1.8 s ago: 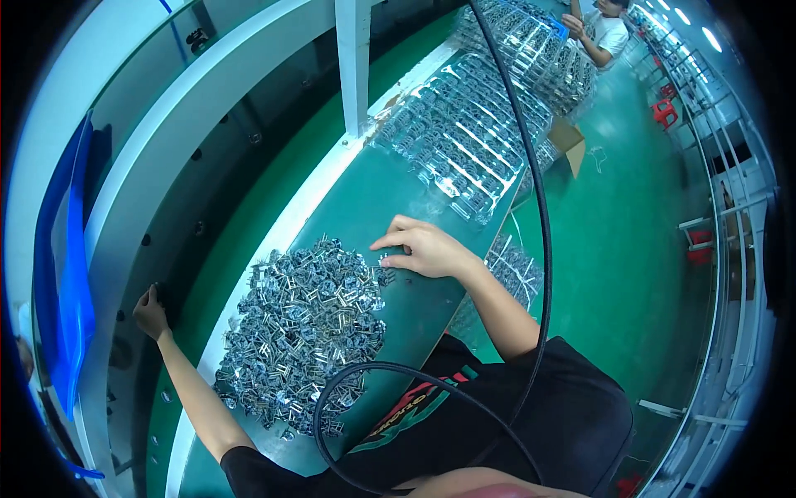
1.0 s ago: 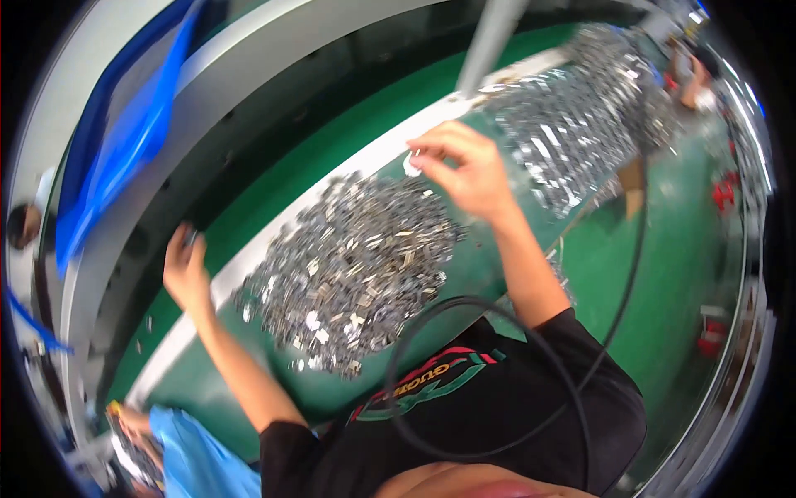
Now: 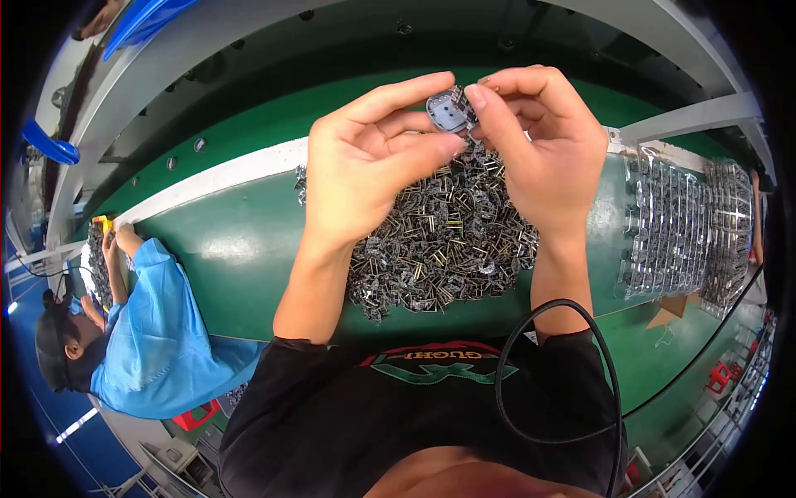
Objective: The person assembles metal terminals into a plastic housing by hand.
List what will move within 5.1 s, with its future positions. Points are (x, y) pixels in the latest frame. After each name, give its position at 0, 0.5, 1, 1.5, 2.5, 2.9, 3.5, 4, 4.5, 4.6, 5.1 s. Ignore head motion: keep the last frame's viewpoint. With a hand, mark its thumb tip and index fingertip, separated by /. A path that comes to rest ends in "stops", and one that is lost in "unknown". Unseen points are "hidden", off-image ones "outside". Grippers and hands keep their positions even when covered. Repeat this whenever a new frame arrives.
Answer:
grey round plastic housing: (448, 111) (445, 122) (423, 118) (432, 98) (449, 60) stops
metal pin terminal insert: (469, 105) (449, 122) (422, 118) hidden hidden hidden hidden hidden hidden hidden hidden
grey round plastic housing: hidden hidden hidden hidden (348, 104) (456, 141) (433, 116) (444, 140) (435, 127) (430, 127) (351, 75)
metal pin terminal insert: hidden hidden hidden hidden (555, 194) (516, 144) (476, 117) (446, 141) (439, 128) (435, 128) (355, 76)
left hand: (451, 144)/(436, 82) (448, 146)/(430, 91) (408, 120)/(404, 93) (318, 65)/(313, 63) (362, 121)/(358, 83) (457, 167)/(455, 113) (443, 149)/(426, 85) (448, 168)/(447, 110) (429, 136)/(434, 101) (422, 129)/(425, 100) (349, 70)/(350, 65)
right hand: (470, 96)/(481, 85) (466, 114)/(470, 103) (443, 127)/(431, 105) (549, 171)/(545, 160) (562, 198)/(559, 177) (525, 150)/(533, 126) (475, 127)/(486, 103) (465, 134)/(466, 125) (441, 128)/(449, 111) (434, 132)/(435, 112) (561, 143)/(548, 123)

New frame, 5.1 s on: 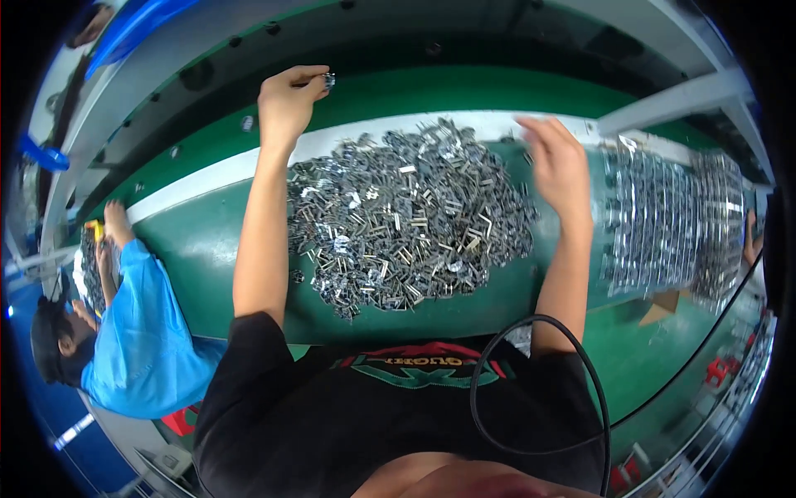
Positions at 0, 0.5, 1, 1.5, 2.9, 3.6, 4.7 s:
grey round plastic housing: (327, 82) (435, 41) stops
grey round plastic housing: hidden hidden (312, 90) (340, 115) (367, 132) (332, 127) (343, 43)
metal pin terminal insert: hidden hidden (406, 136) (341, 158) (333, 132) (323, 126) hidden
left hand: (323, 77)/(326, 72) (289, 84)/(276, 84) (296, 113)/(287, 91) (308, 153)/(293, 116) (329, 158)/(318, 113) (315, 144)/(304, 120) (317, 51)/(301, 56)
right hand: (533, 141)/(518, 121) (536, 158)/(530, 141) (417, 129)/(403, 125) (344, 146)/(339, 134) (344, 127)/(343, 114) (331, 135)/(329, 109) (507, 137)/(519, 145)

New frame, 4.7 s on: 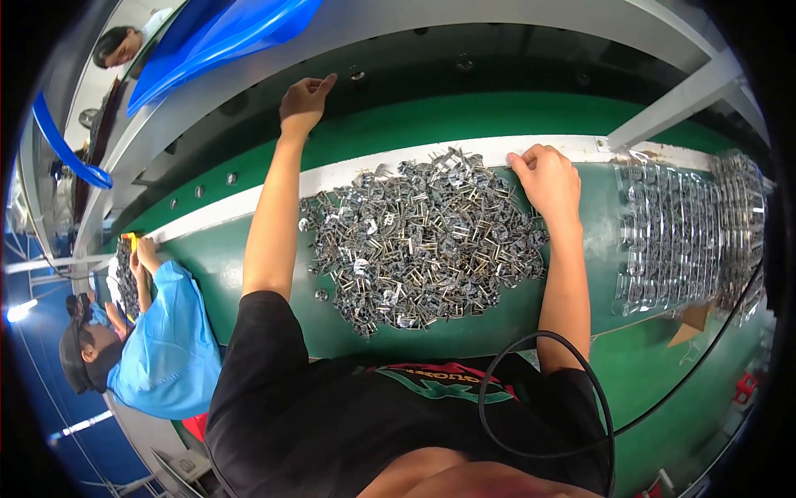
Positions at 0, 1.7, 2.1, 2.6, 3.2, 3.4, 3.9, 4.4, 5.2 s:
grey round plastic housing: hidden (397, 192) (396, 169) (395, 150) (383, 112) (379, 100) (369, 70) (369, 70) hidden
metal pin terminal insert: hidden (398, 190) (398, 168) (399, 150) hidden hidden hidden hidden hidden
grey round plastic housing: hidden (247, 183) hidden hidden hidden hidden (314, 144) (341, 120) (350, 179)
metal pin terminal insert: hidden hidden hidden hidden hidden hidden (473, 168) (463, 108) (395, 166)
left hand: (333, 84)/(320, 88) (396, 213)/(415, 166) (384, 184)/(379, 128) (381, 147)/(387, 131) (353, 67)/(352, 68) (354, 66)/(354, 67) (332, 147)/(323, 132) (364, 127)/(362, 97) (409, 189)/(392, 114)
right hand: (516, 157)/(530, 164) (416, 178)/(399, 169) (384, 164)/(388, 135) (411, 156)/(411, 158) (481, 190)/(489, 184) (502, 191)/(509, 183) (485, 171)/(486, 165) (475, 104)/(460, 69) (409, 159)/(404, 128)

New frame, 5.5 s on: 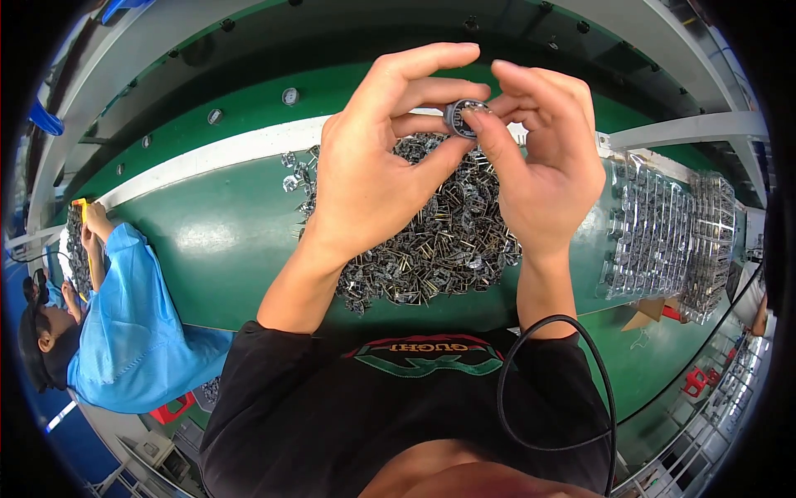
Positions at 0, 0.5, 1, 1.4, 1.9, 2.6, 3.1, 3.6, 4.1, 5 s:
grey round plastic housing: (465, 118) (469, 109) (469, 120) (447, 99) (456, 62) (468, 15) (468, 15) (468, 15) hidden hidden
metal pin terminal insert: (470, 116) (469, 107) (465, 117) (438, 97) hidden hidden hidden hidden hidden hidden
grey round plastic housing: (290, 96) (290, 96) (290, 96) (290, 96) (290, 96) (424, 83) (630, 95) (557, 85) (713, 157) (407, 19)
metal pin terminal insert: hidden hidden hidden hidden hidden (519, 133) (482, 96) (491, 104) (447, 93) hidden
left hand: (469, 141)/(460, 51) (466, 133)/(452, 48) (465, 142)/(449, 50) (431, 101)/(418, 55) (395, 27)/(400, 16) (389, 87)/(376, 72) (423, 69)/(434, 50) (454, 108)/(475, 67) (442, 101)/(446, 69) (388, 16)/(379, 18)
right hand: (468, 114)/(495, 74) (478, 110)/(489, 97) (473, 115)/(483, 100) (449, 106)/(450, 112) (537, 131)/(540, 129) (523, 133)/(527, 131) (490, 90)/(491, 76) (497, 101)/(513, 86) (471, 99)/(463, 80) (529, 171)/(527, 158)

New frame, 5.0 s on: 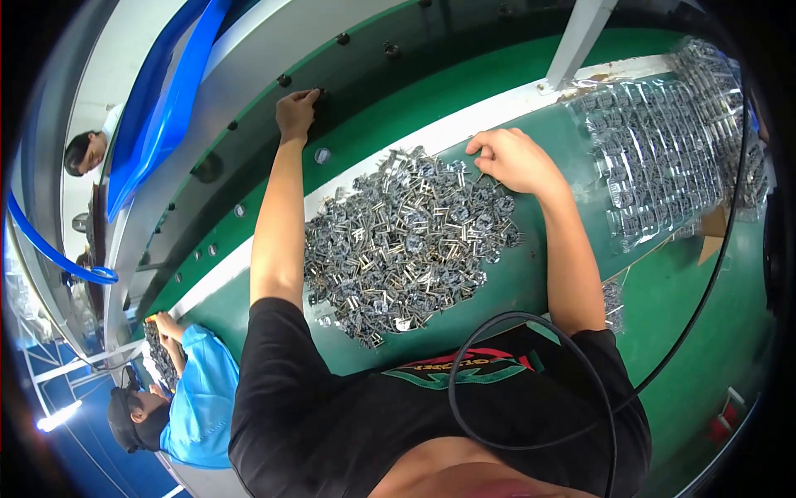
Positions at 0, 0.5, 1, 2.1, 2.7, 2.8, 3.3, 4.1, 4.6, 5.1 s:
grey round plastic housing: (318, 93) (342, 84) (342, 84) hidden hidden hidden hidden hidden hidden hidden
grey round plastic housing: (322, 156) (343, 135) (361, 142) (361, 156) (334, 153) (322, 146) (327, 92) (339, 82) hidden hidden
metal pin terminal insert: hidden (488, 161) (432, 137) (342, 160) (332, 153) (323, 146) hidden hidden hidden hidden
grey round plastic housing: (239, 209) (239, 209) (239, 209) (239, 209) (239, 209) (239, 209) (239, 209) (327, 132) (325, 158) (333, 164)
metal pin terminal insert: hidden hidden hidden hidden hidden hidden hidden (505, 153) (348, 158) (344, 152)
left hand: (321, 88)/(317, 92) (343, 143)/(333, 135) (365, 159)/(359, 126) (366, 179)/(344, 133) (324, 160)/(320, 134) (308, 148)/(306, 127) (322, 92)/(320, 90) (330, 142)/(322, 119) (340, 171)/(324, 135) (343, 178)/(336, 134)
right hand: (485, 162)/(479, 150) (496, 160)/(482, 147) (438, 136)/(432, 121) (350, 153)/(334, 141) (342, 160)/(340, 150) (370, 138)/(365, 131) (504, 171)/(516, 168) (502, 150)/(496, 138) (352, 147)/(343, 133) (346, 140)/(335, 124)

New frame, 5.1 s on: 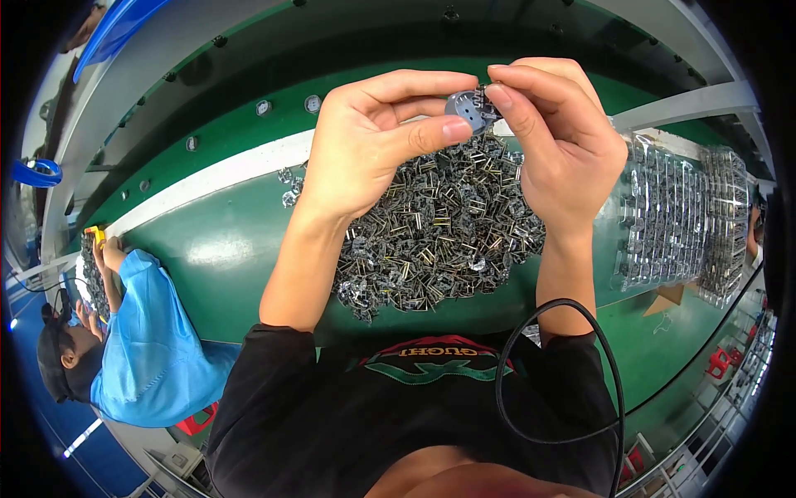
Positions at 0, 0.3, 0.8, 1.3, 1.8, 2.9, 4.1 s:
grey round plastic housing: (469, 111) (464, 113) (452, 110) (425, 84) (424, 55) (438, 26) hidden
metal pin terminal insert: (488, 103) (479, 113) (462, 108) (434, 84) (436, 58) hidden hidden
grey round plastic housing: (313, 103) (313, 103) (313, 103) hidden hidden (424, 79) (481, 102)
metal pin terminal insert: hidden hidden hidden hidden hidden (546, 146) (479, 101)
left hand: (461, 132)/(461, 75) (467, 144)/(456, 80) (465, 133)/(454, 81) (421, 90)/(409, 76) (426, 52)/(424, 41) (424, 87)/(419, 69) (473, 126)/(471, 73)
right hand: (494, 91)/(498, 68) (495, 108)/(503, 86) (476, 105)/(476, 85) (438, 99)/(447, 67) (527, 120)/(518, 100) (546, 149)/(540, 135) (486, 98)/(496, 84)

